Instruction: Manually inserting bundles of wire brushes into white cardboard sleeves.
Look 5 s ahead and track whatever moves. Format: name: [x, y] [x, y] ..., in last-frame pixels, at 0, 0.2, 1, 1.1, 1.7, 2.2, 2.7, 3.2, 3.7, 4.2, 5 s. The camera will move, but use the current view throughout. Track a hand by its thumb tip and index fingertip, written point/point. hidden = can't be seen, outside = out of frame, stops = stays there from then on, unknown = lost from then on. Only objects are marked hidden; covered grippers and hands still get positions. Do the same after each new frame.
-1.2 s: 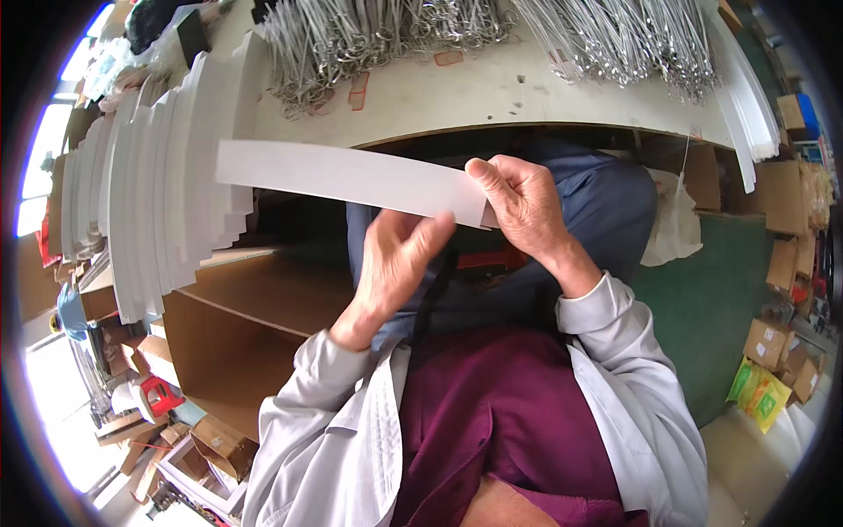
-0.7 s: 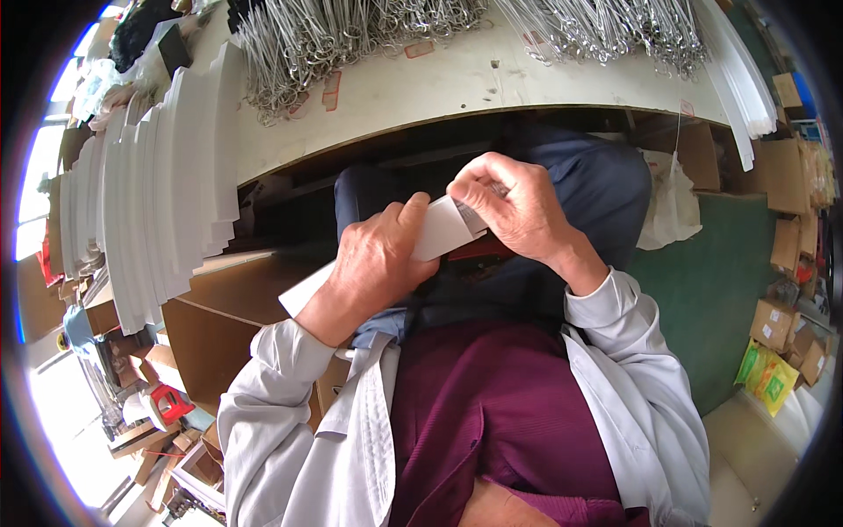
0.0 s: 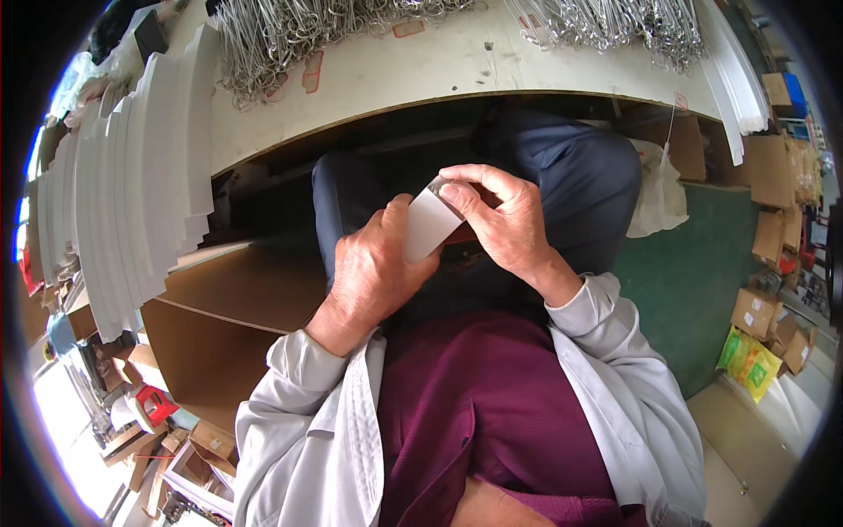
long white cardboard sleeve box: [414, 233] [419, 232] [423, 238] [423, 238] [422, 247] [427, 245] [417, 243] [410, 242] [358, 260] [80, 213] hidden
left hand: [432, 248]/[408, 200] [433, 248]/[407, 198] [451, 252]/[418, 203] [447, 251]/[418, 207] [445, 249]/[408, 206] [438, 259]/[413, 217] [435, 256]/[404, 216] [428, 252]/[399, 214] [362, 270]/[353, 243] [95, 246]/[76, 230] [86, 214]/[75, 209]
right hand: [448, 187]/[448, 177] [444, 198]/[444, 185] [455, 236]/[435, 215] [450, 233]/[435, 211] [432, 236]/[432, 227] [435, 219]/[438, 221] [431, 225]/[428, 212] [422, 239]/[415, 207] [429, 172]/[421, 153] [438, 169]/[432, 168] [509, 158]/[509, 153]

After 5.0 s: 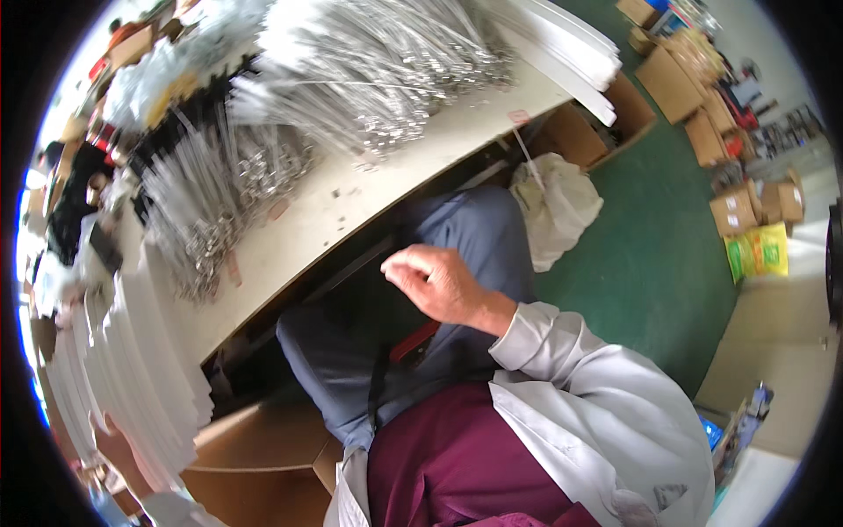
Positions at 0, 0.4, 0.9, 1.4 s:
flat white cardboard sleeve: [553, 69] [553, 69] [535, 65] [539, 74]
left hand: [101, 419]/[89, 415] [185, 382]/[162, 361] [274, 354]/[260, 328] [312, 347]/[301, 326]
right hand: [391, 271]/[391, 266] [564, 117]/[578, 103] [563, 108]/[580, 88] [561, 108]/[576, 98]

